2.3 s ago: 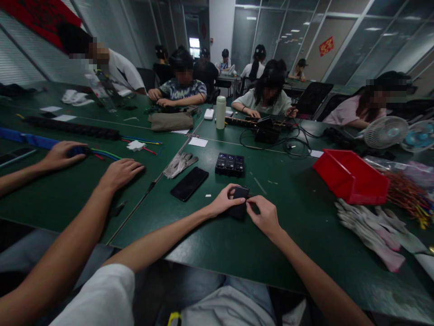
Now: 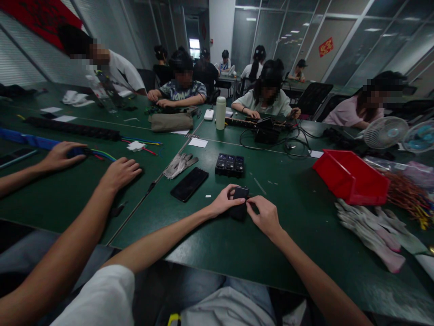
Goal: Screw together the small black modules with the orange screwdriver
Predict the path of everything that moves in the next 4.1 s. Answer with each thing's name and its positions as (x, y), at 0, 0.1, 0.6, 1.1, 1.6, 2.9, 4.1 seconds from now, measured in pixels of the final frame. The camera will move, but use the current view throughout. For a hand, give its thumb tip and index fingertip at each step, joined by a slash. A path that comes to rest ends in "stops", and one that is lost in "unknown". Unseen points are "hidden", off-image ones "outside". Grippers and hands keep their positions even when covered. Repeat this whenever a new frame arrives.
small black module: (238, 204) (238, 204) (238, 204) (236, 202) (227, 189) stops
left hand: (245, 201)/(242, 189) (245, 201)/(242, 189) (245, 201)/(242, 189) (243, 196)/(241, 186) (231, 183)/(228, 173) (233, 188)/(228, 174) (234, 190)/(228, 176)
right hand: (249, 205)/(247, 203) (249, 205)/(247, 203) (249, 205)/(247, 204) (252, 203)/(250, 197) (262, 195)/(262, 192) stops

